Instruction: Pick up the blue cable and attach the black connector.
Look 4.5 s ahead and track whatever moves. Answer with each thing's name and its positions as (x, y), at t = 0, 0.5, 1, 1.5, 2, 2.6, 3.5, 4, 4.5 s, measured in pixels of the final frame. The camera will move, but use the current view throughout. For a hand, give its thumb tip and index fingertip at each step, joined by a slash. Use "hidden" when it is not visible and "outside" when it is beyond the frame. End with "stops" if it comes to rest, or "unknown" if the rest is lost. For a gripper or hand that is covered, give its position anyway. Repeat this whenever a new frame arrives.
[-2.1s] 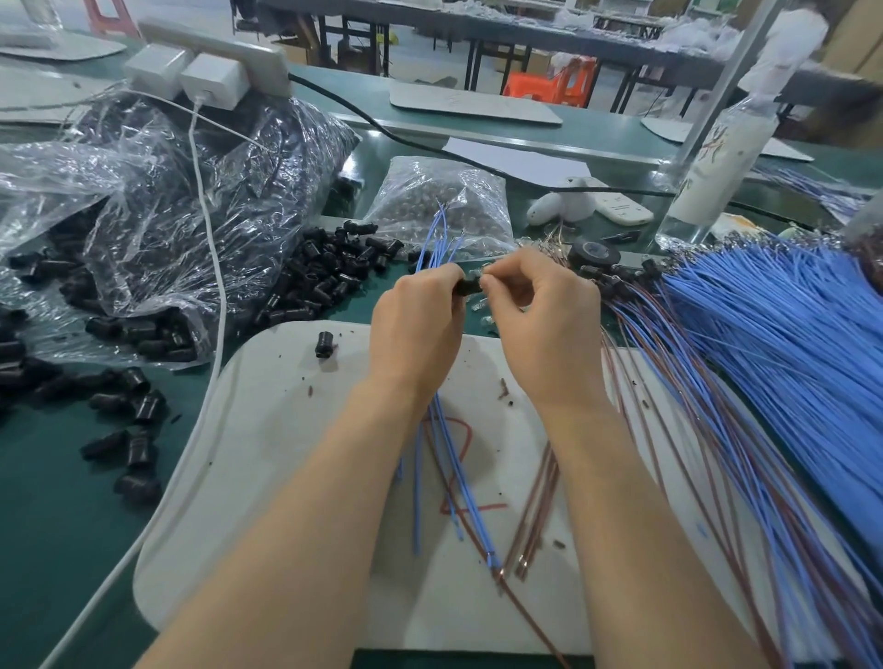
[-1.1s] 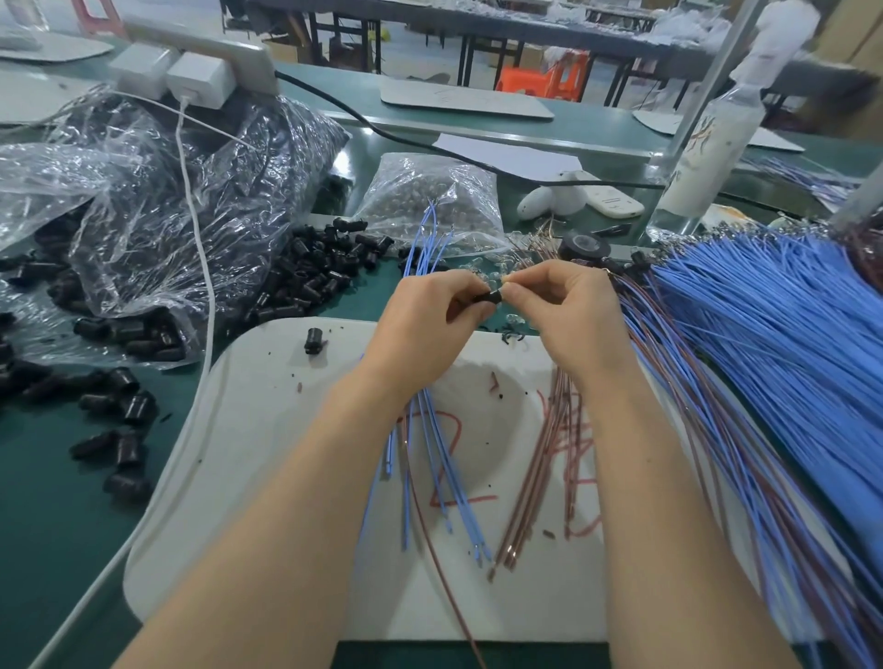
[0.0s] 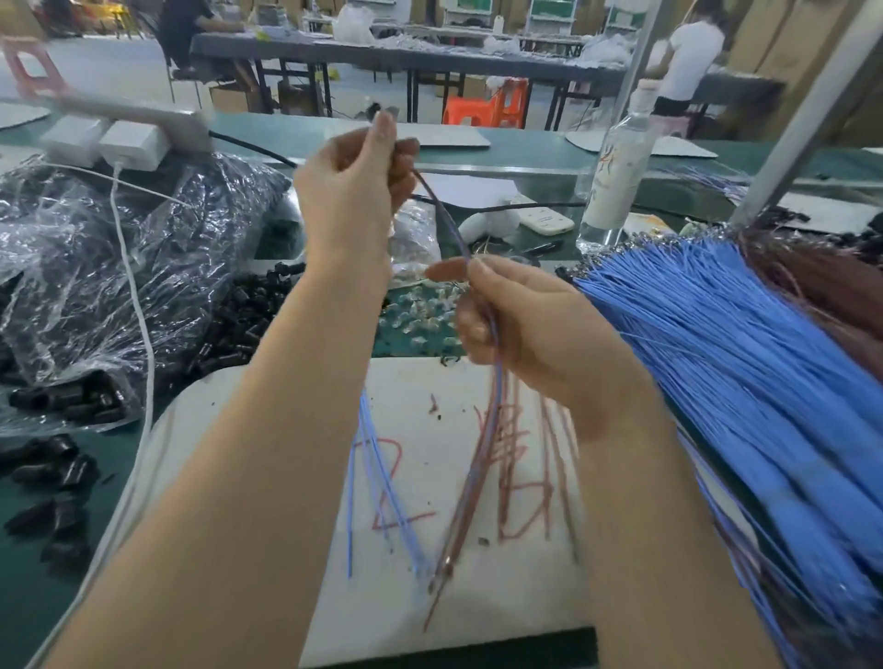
black connector with blue and brown leads: (375, 113) (565, 304) hidden hidden hidden hidden hidden hidden hidden
black connector: hidden hidden hidden hidden (328, 262) (270, 243) (413, 318) (370, 309) (383, 318)
left hand: (391, 124)/(394, 139) (598, 327)/(605, 329) (355, 243)/(358, 231) (143, 267)/(138, 244) (338, 267)/(351, 272) (283, 250)/(280, 252) (421, 329)/(418, 319) (372, 318)/(376, 302) (380, 325)/(386, 311)
right hand: (467, 264)/(430, 283) (615, 365)/(623, 365) (386, 297)/(391, 295) (296, 325)/(281, 302) (343, 270)/(343, 261) (322, 337)/(324, 335) (428, 304)/(420, 316) (467, 275)/(465, 276) (456, 274)/(457, 278)

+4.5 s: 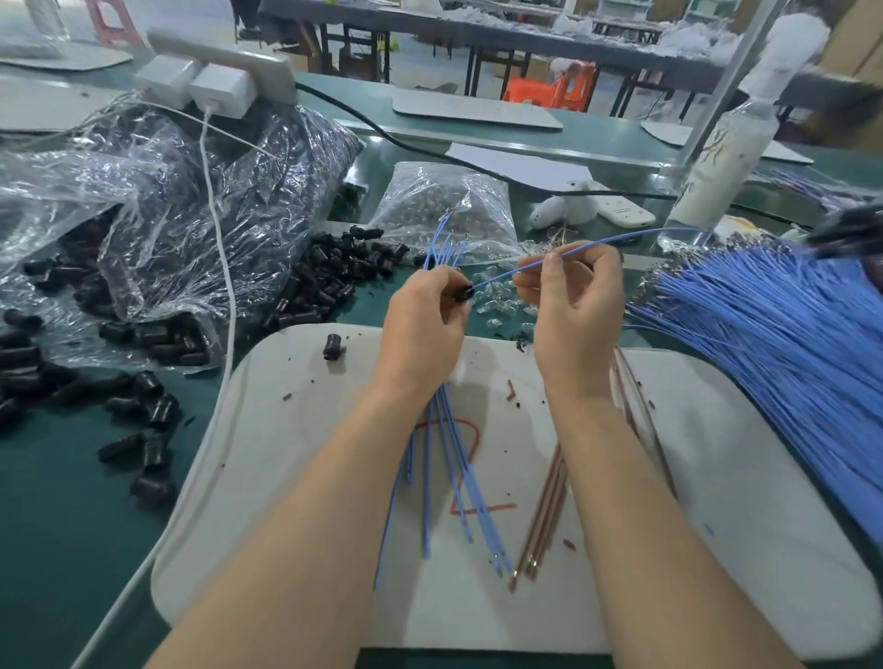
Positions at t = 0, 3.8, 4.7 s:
blue cable: (586, 246) (451, 455) (448, 473)
right hand: (555, 255)/(560, 259) (461, 309)/(457, 331) (465, 315)/(458, 333)

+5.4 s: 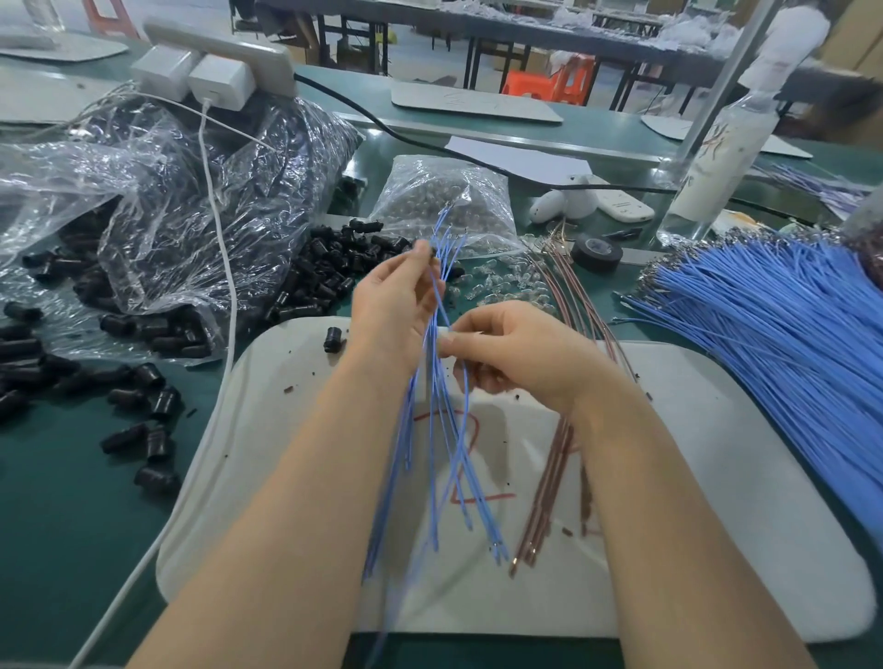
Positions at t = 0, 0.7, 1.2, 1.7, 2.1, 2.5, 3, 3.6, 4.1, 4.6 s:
black connector: (429, 248) (442, 249) (474, 253) (519, 288) (503, 288) (500, 285) (503, 297) (508, 295) (436, 243) (447, 244)
blue cable: (457, 455) (425, 462) (451, 452) (464, 481) (458, 477) (455, 475) (448, 468) (443, 463) (402, 436) (446, 442)
brown cable: hidden (586, 378) (574, 347) (580, 274) (593, 254) (627, 208) (633, 201) (646, 224) (490, 204) (476, 434)
left hand: (428, 248)/(431, 256) (449, 254)/(451, 259) (478, 264)/(481, 262) (517, 301)/(518, 299) (506, 299)/(505, 295) (506, 296)/(503, 290) (507, 304)/(504, 298) (509, 302)/(511, 295) (432, 242)/(453, 253) (451, 261)/(460, 262)
right hand: (435, 343)/(446, 360) (568, 328)/(582, 341) (586, 265)/(580, 253) (623, 251)/(629, 237) (555, 262)/(539, 269) (548, 268)/(545, 268) (556, 262)/(551, 265) (547, 254)/(547, 263) (430, 303)/(421, 273) (438, 270)/(440, 278)

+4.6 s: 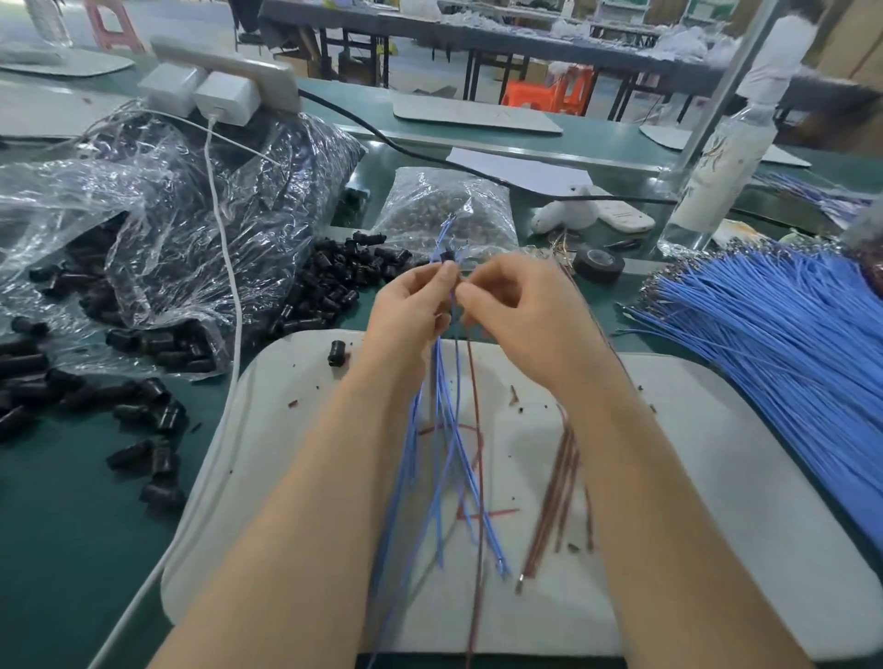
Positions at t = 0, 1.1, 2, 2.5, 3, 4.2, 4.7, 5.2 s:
black connector: (448, 258) (465, 262) (433, 265) (436, 268) (462, 276) (502, 278) (502, 278) (491, 295)
blue cable: (448, 455) (447, 467) (409, 452) (409, 458) (416, 452) (408, 466) (405, 470) hidden
brown cable: (479, 448) (475, 467) (497, 461) (498, 456) (507, 464) (482, 484) stops
left hand: (452, 275)/(461, 276) (467, 272)/(469, 271) (435, 273)/(437, 258) (436, 279)/(443, 262) (460, 286)/(472, 270) (477, 286)/(487, 287) (470, 284)/(477, 290) (478, 322)/(485, 304)
right hand: (440, 286)/(442, 294) (467, 316)/(456, 319) (504, 301)/(490, 294) (459, 301)/(465, 288) (490, 273)/(490, 260) (484, 284)/(497, 279) (483, 284)/(496, 279) (472, 299)/(490, 294)

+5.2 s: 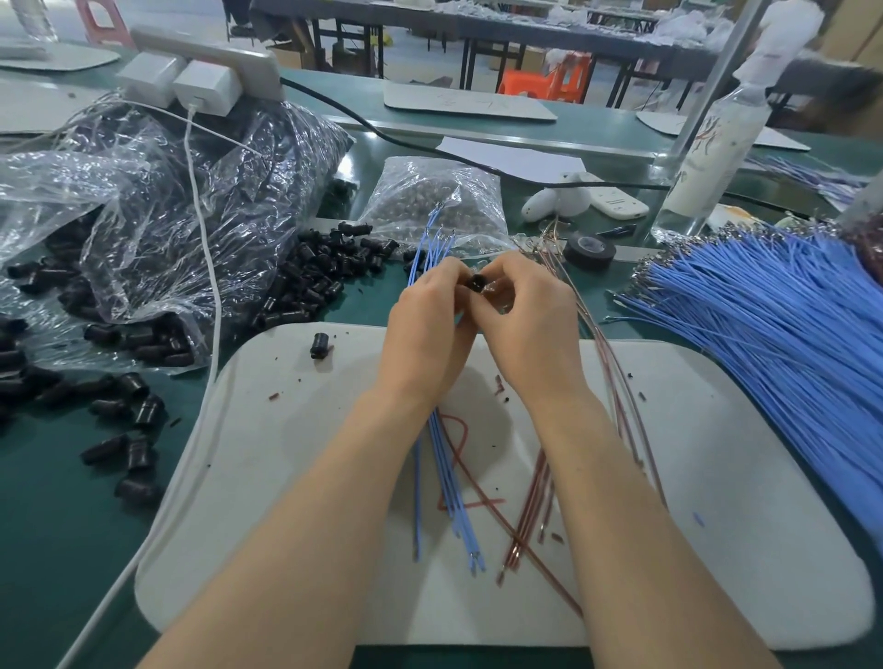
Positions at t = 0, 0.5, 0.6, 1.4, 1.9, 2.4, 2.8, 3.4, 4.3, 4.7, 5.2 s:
black connector: (476, 283) (468, 286) (467, 286) (453, 285) (483, 288) (486, 294) (453, 280) (457, 279) (477, 293) (474, 297) (444, 211)
blue cable: hidden hidden hidden (393, 467) (379, 473) (379, 476) (378, 474) (378, 475) (377, 477) (375, 477) (392, 400)
brown cable: (472, 477) (470, 480) (469, 481) (471, 481) (440, 509) (432, 522) (438, 508) (469, 476) (429, 520) (425, 524) (426, 450)
small clear bulb: hidden (483, 289) (482, 289) (468, 282) (497, 281) (498, 283) (513, 267) (472, 276) (485, 282) (483, 283) (525, 288)
left hand: (464, 310)/(471, 291) (446, 304)/(471, 281) (446, 304)/(471, 283) (448, 283)/(455, 281) (478, 298)/(484, 282) (475, 303)/(486, 289) (451, 291)/(457, 279) (452, 291)/(468, 277) (474, 295)/(481, 282) (472, 300)/(479, 289) (447, 220)/(450, 216)
right hand: (456, 286)/(475, 281) (447, 288)/(471, 282) (444, 290)/(469, 283) (476, 279)/(472, 275) (502, 273)/(495, 270) (501, 284)/(498, 279) (522, 273)/(511, 259) (483, 272)/(476, 267) (493, 284)/(487, 274) (490, 288)/(486, 279) (533, 293)/(523, 285)

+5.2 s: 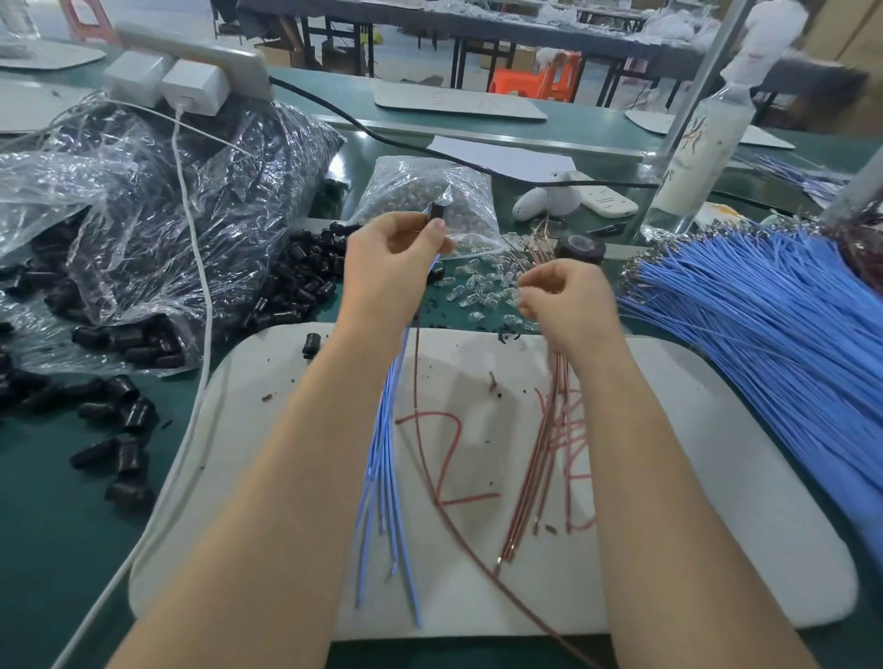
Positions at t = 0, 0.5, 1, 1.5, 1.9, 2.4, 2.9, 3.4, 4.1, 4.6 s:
black connector: (436, 211) (431, 240) (423, 231) (452, 242) (452, 268) (458, 261) (442, 268) (442, 270) (464, 267) (475, 286)
blue cable: (386, 400) (384, 416) (411, 407) (413, 449) (387, 476) hidden hidden hidden hidden hidden
brown cable: (421, 448) (439, 450) (467, 438) (451, 455) (441, 474) (427, 491) (422, 488) (422, 488) (414, 488) (407, 496)
small clear bulb: hidden hidden hidden (505, 251) (475, 266) (470, 266) (464, 267) (457, 267) (476, 260) (489, 280)
left hand: (439, 220)/(442, 216) (438, 245)/(437, 238) (423, 224)/(433, 237) (453, 251)/(453, 240) (451, 281)/(456, 262) (450, 282)/(450, 264) (433, 279)/(440, 277) (438, 275)/(440, 279) (463, 280)/(464, 265) (472, 291)/(477, 280)
right hand: (525, 291)/(515, 284) (480, 303)/(471, 298) (473, 282)/(478, 279) (496, 258)/(500, 244) (487, 272)/(473, 259) (456, 263)/(464, 264) (455, 260)/(449, 261) (464, 257)/(461, 250) (484, 254)/(474, 248) (490, 278)/(487, 270)

